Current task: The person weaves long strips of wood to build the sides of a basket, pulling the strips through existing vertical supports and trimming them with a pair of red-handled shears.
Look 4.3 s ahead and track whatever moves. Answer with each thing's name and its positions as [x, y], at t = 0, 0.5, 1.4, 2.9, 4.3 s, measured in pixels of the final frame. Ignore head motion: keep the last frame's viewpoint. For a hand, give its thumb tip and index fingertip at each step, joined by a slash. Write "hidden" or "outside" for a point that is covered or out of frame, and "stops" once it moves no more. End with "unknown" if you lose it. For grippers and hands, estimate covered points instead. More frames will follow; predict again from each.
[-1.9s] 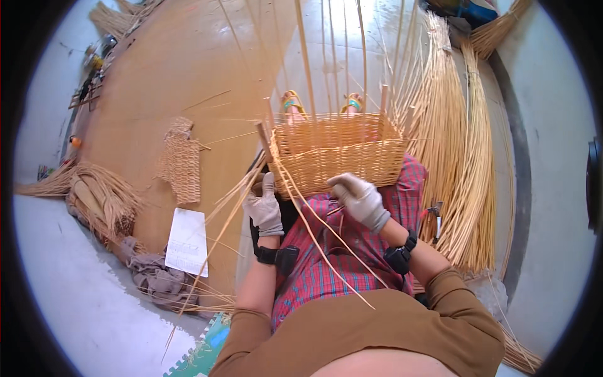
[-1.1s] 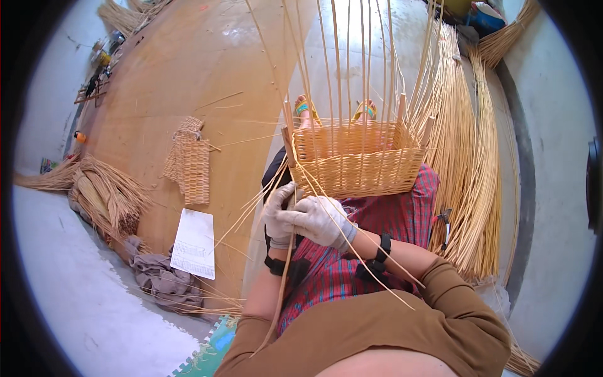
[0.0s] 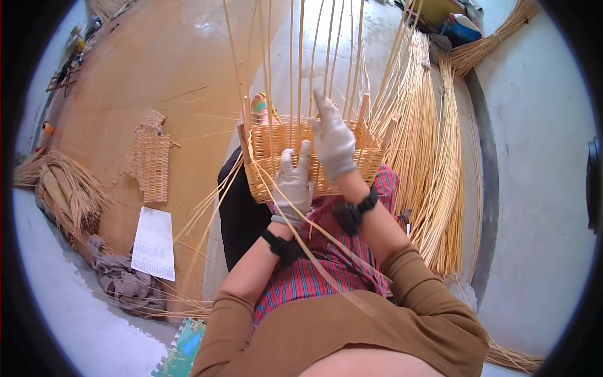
long wicker weaving strips: [301, 236] [302, 212] [304, 206] hidden hidden
left hand: [309, 178]/[310, 146] [265, 170]/[249, 164] [279, 162]/[259, 156] [357, 159]/[370, 139] [360, 164]/[362, 144]
right hand: [328, 120]/[328, 107] [293, 192]/[289, 176] [334, 172]/[330, 160] [393, 123]/[393, 119] [376, 137]/[371, 129]

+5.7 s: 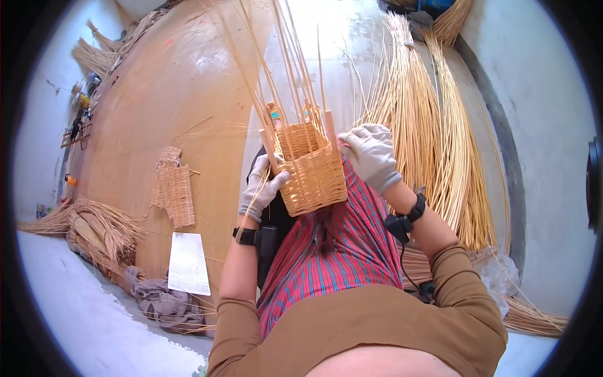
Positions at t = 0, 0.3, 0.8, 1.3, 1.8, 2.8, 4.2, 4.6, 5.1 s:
woven wicker basket: [308, 168] [305, 169] [301, 167] [303, 167] [305, 165] [306, 159] [301, 163] [291, 169] [293, 168]
red-handled shears: hidden hidden [408, 199] [408, 199] [408, 199] [408, 199] [321, 179] [295, 175] [294, 171]
bunch of wicker offcuts: hidden hidden hidden hidden hidden hidden hidden [355, 180] [356, 161]
left hand: [288, 175]/[281, 163] [289, 180]/[284, 167] [287, 180]/[284, 161] [294, 178]/[288, 168] [293, 177]/[289, 171] [277, 181]/[275, 172] [291, 193]/[282, 175] [339, 181]/[336, 172] [344, 167]/[340, 162]
right hand: [343, 147]/[345, 140] [340, 150]/[343, 146] [293, 71]/[294, 65] [307, 148]/[307, 139] [348, 154]/[348, 144] [334, 183]/[329, 184] [337, 198]/[342, 165] [332, 173]/[327, 167] [335, 166]/[327, 167]

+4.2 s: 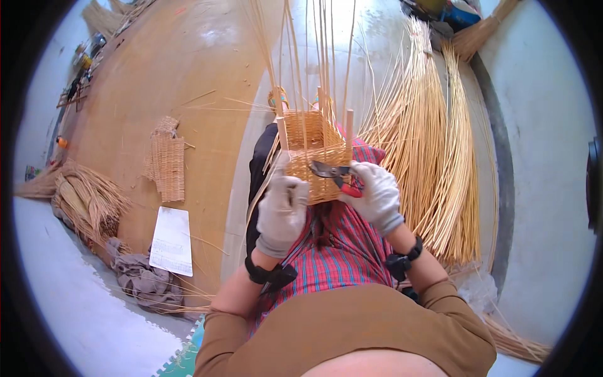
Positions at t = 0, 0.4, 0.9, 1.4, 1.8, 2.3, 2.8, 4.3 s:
woven wicker basket: [314, 156] [302, 160] [303, 159] [309, 162] [300, 160] [303, 158] stops
red-handled shears: [336, 176] [309, 168] [307, 163] [324, 136] [304, 140] [321, 137] [325, 140] [317, 186]
bunch of wicker offcuts: hidden [373, 183] [376, 164] [320, 208] [377, 150] [384, 147] [392, 163] [349, 259]
left hand: [302, 187]/[295, 166] [356, 181]/[354, 171] [363, 167]/[360, 162] [354, 224]/[369, 214] [361, 152]/[359, 149] [368, 153]/[369, 151] [380, 172]/[380, 170] [339, 264]/[337, 257]
right hand: [343, 196]/[354, 163] [343, 170]/[338, 163] [345, 163]/[337, 162] [358, 128]/[340, 112] [329, 124]/[326, 120] [344, 119]/[341, 116] [354, 133]/[346, 122] [330, 200]/[329, 176]

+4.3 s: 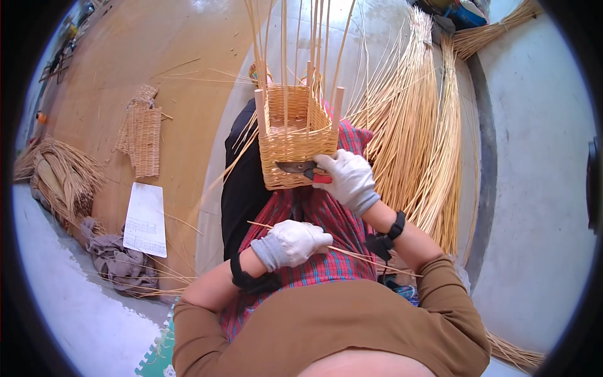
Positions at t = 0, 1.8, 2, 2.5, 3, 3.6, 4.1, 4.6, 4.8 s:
woven wicker basket: [297, 138] [277, 134] [295, 145] [301, 126] [295, 130] [273, 128] [277, 127] stops
red-handled shears: [307, 171] [380, 143] [392, 118] [392, 142] [387, 141] [284, 128] [262, 98] [290, 97] [316, 94]
left hand: [324, 254]/[322, 246] [309, 134]/[309, 125] [266, 161]/[267, 150] [230, 136]/[233, 123] [223, 122]/[222, 111] [324, 139]/[325, 112] [319, 125]/[320, 117] [335, 125]/[337, 113] [351, 127]/[353, 120]
right hand: [317, 184]/[319, 158] [370, 149]/[367, 155] [377, 126]/[375, 128] [383, 141]/[379, 143] [370, 139]/[368, 141] [307, 139]/[304, 98] [280, 80]/[274, 76] [304, 80]/[302, 77] [326, 75]/[324, 73]

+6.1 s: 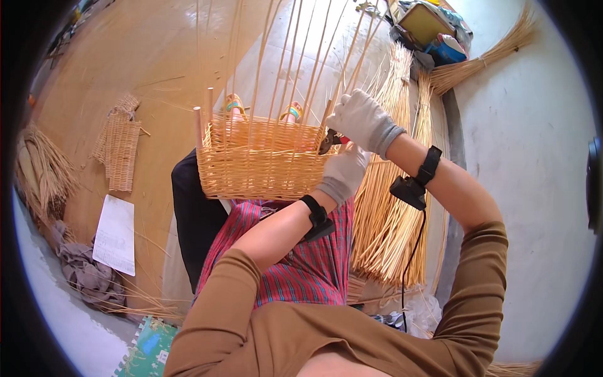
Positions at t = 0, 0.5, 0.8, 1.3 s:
red-handled shears: [333, 140] [357, 146] [358, 148] [361, 150]
bunch of thin wicker offcuts: [377, 162] [356, 171] [343, 176] [323, 184]
left hand: [360, 163]/[361, 156] [357, 170]/[360, 152] [354, 163]/[351, 155] [359, 191]/[357, 190]
right hand: [345, 127]/[343, 124] [376, 135]/[372, 130] [375, 136]/[369, 128] [380, 146]/[375, 134]

